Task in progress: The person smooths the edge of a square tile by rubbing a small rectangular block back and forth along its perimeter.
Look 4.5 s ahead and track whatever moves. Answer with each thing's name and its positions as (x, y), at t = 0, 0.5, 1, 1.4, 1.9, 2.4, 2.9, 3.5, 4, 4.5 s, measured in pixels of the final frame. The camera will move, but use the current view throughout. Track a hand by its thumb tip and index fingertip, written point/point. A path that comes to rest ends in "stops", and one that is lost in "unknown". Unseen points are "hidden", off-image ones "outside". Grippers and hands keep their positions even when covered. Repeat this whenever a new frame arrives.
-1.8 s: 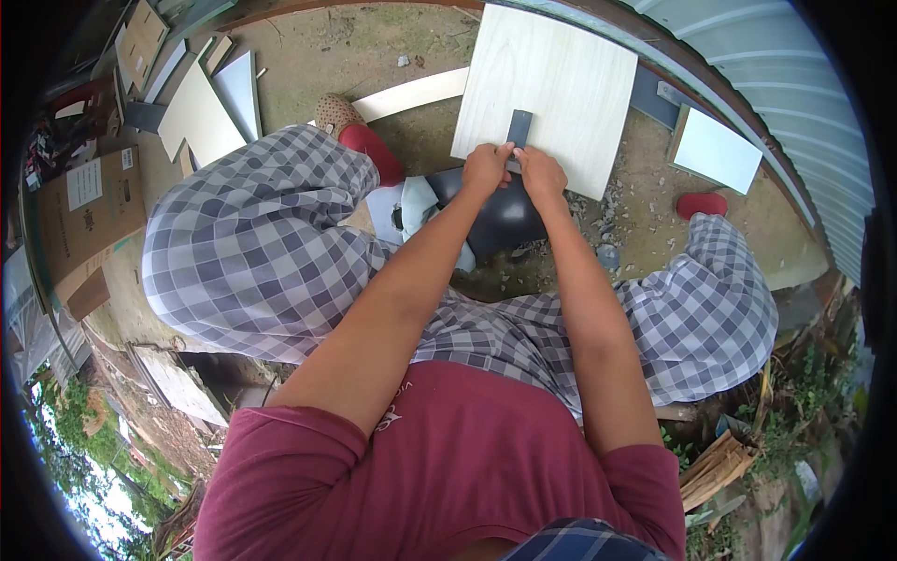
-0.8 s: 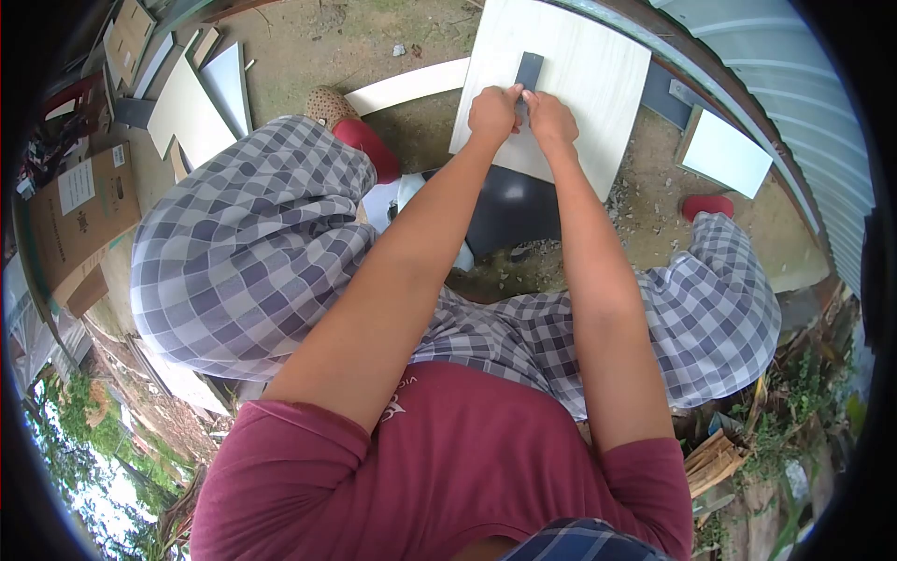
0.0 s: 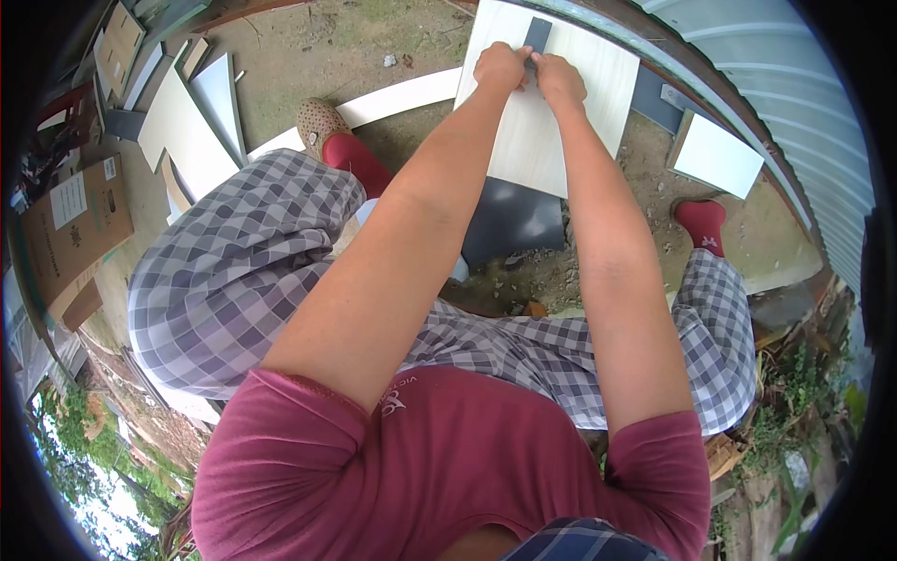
small dark gray rectangular sanding block: (537, 39) (540, 120) (529, 146) (527, 147) (526, 139) (530, 114) (536, 59) (541, 38) (547, 120) (538, 148)
left hand: (530, 50)/(520, 74) (533, 134)/(521, 157) (520, 158)/(510, 181) (517, 159)/(507, 183) (515, 150)/(506, 174) (521, 125)/(511, 148) (527, 70)/(520, 96) (534, 50)/(523, 77) (539, 134)/(525, 157) (530, 160)/(516, 182)
right hand: (535, 53)/(539, 72) (537, 140)/(541, 152) (525, 164)/(532, 172) (523, 167)/(528, 175) (521, 158)/(526, 168) (525, 130)/(528, 143) (532, 76)/(536, 90) (537, 53)/(540, 65) (543, 136)/(548, 152) (533, 166)/(538, 175)

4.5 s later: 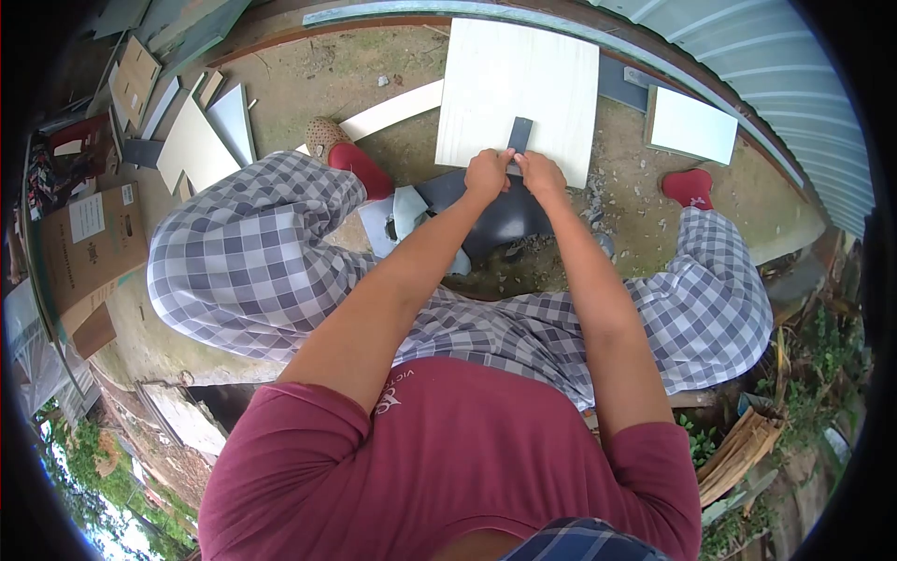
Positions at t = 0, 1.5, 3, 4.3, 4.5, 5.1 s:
small dark gray rectangular sanding block: (519, 139) (515, 141) (521, 43) (519, 139) (518, 127) (530, 64)
left hand: (512, 149)/(503, 172) (508, 153)/(498, 175) (515, 52)/(508, 74) (511, 151)/(503, 177) (511, 138)/(504, 163) (524, 72)/(516, 97)
right hand: (517, 156)/(524, 166) (512, 156)/(521, 169) (519, 57)/(524, 75) (515, 157)/(520, 173) (516, 144)/(520, 163) (529, 79)/(529, 96)

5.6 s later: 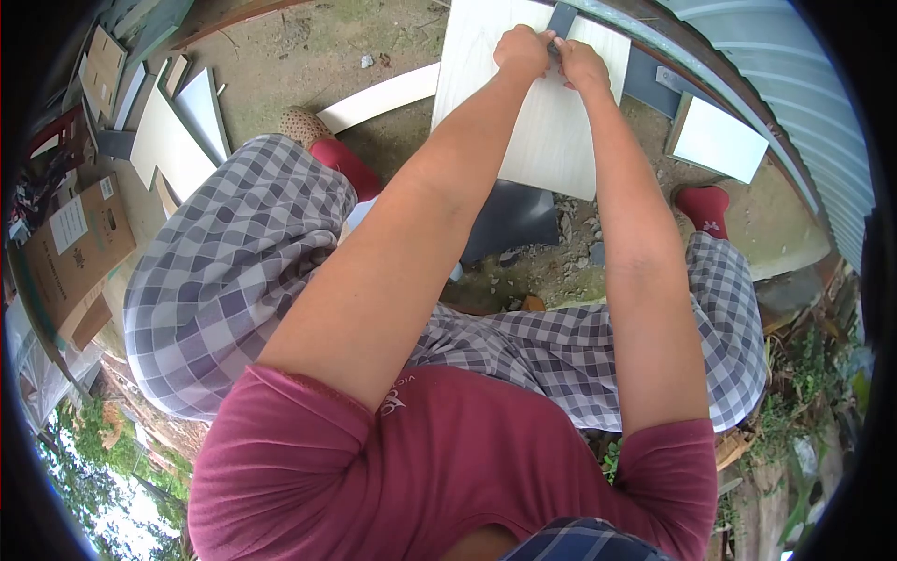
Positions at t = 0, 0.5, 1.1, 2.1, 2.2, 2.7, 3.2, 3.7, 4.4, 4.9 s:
small dark gray rectangular sanding block: (559, 24) (558, 101) (545, 147) (571, 44) (576, 34) (579, 67) (568, 147) (554, 150) (572, 83) (590, 39)
left hand: (551, 35)/(539, 56) (551, 114)/(539, 143) (537, 163)/(525, 188) (563, 54)/(552, 78) (568, 45)/(556, 68) (574, 80)/(561, 102) (559, 162)/(546, 186) (545, 167)/(533, 191) (564, 95)/(551, 123) (584, 44)/(572, 65)
right hand: (557, 38)/(557, 58) (558, 118)/(558, 137) (541, 163)/(548, 179) (569, 58)/(567, 75) (572, 48)/(578, 71) (575, 84)/(577, 106) (564, 165)/(564, 187) (549, 169)/(556, 190) (568, 99)/(567, 122) (587, 47)/(586, 69)

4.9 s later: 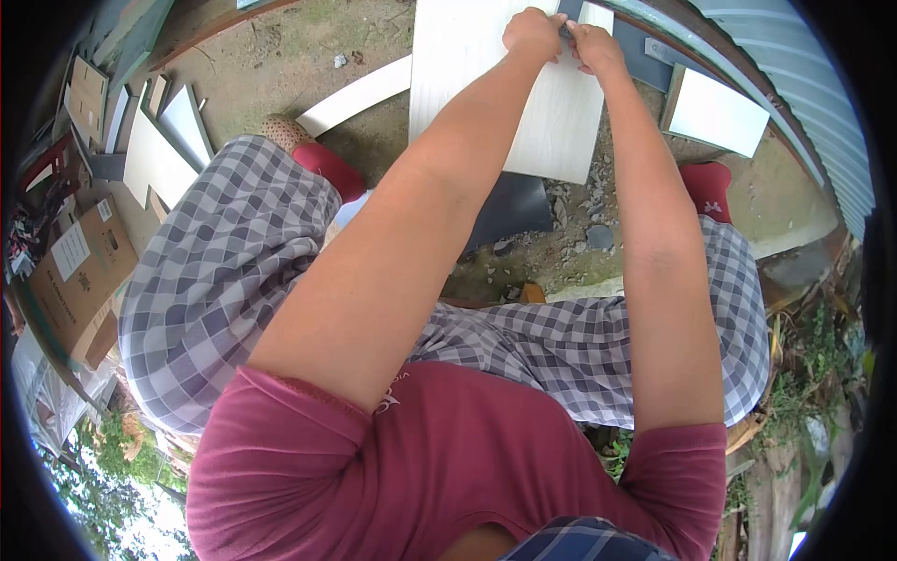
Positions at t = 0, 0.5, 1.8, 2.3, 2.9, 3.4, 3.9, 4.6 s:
small dark gray rectangular sanding block: (569, 14) (575, 72) (562, 114) (579, 34) (588, 41) (587, 131) (574, 134) (586, 86)
left hand: (563, 20)/(552, 43) (570, 86)/(557, 112) (553, 129)/(540, 153) (564, 45)/(548, 66) (579, 51)/(561, 69) (576, 145)/(559, 155) (567, 152)/(555, 172) (580, 104)/(565, 129)
right hand: (567, 23)/(568, 46) (574, 88)/(575, 112) (556, 131)/(555, 151) (574, 49)/(572, 74) (587, 58)/(588, 80) (582, 151)/(585, 171) (572, 157)/(596, 159) (581, 106)/(604, 114)

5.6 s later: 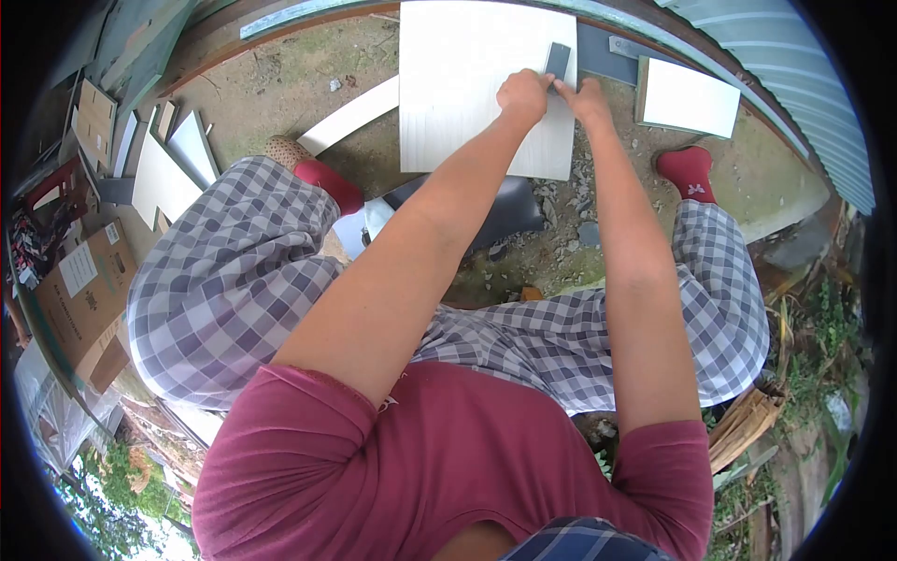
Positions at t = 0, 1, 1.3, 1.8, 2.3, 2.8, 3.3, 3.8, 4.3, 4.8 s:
small dark gray rectangular sanding block: (556, 63) (555, 24) (547, 59) (517, 128) (534, 23) (521, 112) (504, 86) (514, 18) (515, 121) (488, 79)
left hand: (547, 76)/(533, 96) (547, 35)/(536, 58) (542, 72)/(533, 98) (503, 145)/(495, 159) (518, 56)/(510, 42) (504, 148)/(504, 131) (498, 104)/(488, 119) (497, 53)/(496, 35) (508, 146)/(504, 153) (483, 94)/(478, 116)
right hand: (552, 81)/(587, 81) (552, 39)/(598, 35) (548, 80)/(594, 64) (515, 149)/(528, 152) (534, 37)/(543, 48) (519, 133)/(527, 140) (503, 106)/(509, 115) (514, 35)/(519, 46) (514, 144)/(519, 154) (489, 98)/(498, 109)

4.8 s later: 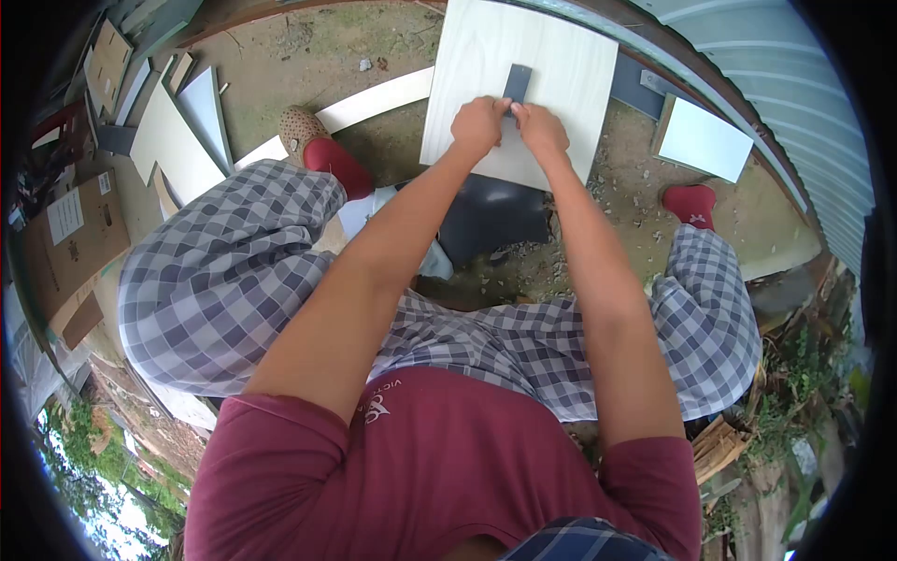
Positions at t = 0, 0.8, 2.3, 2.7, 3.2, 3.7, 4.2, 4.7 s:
small dark gray rectangular sanding block: (516, 87) (531, 76) (520, 32) (508, 114) (481, 112) (484, 32) (494, 21) (479, 119)
left hand: (508, 101)/(499, 122) (523, 92)/(510, 102) (508, 44)/(497, 63) (498, 129)/(490, 144) (472, 128)/(467, 145) (476, 45)/(466, 67) (484, 33)/(473, 52) (470, 133)/(465, 149)
right hand: (513, 106)/(519, 118) (528, 95)/(533, 106) (517, 48)/(523, 60) (506, 134)/(513, 143) (480, 135)/(489, 145) (479, 52)/(488, 63) (491, 37)/(500, 49) (479, 139)/(488, 149)

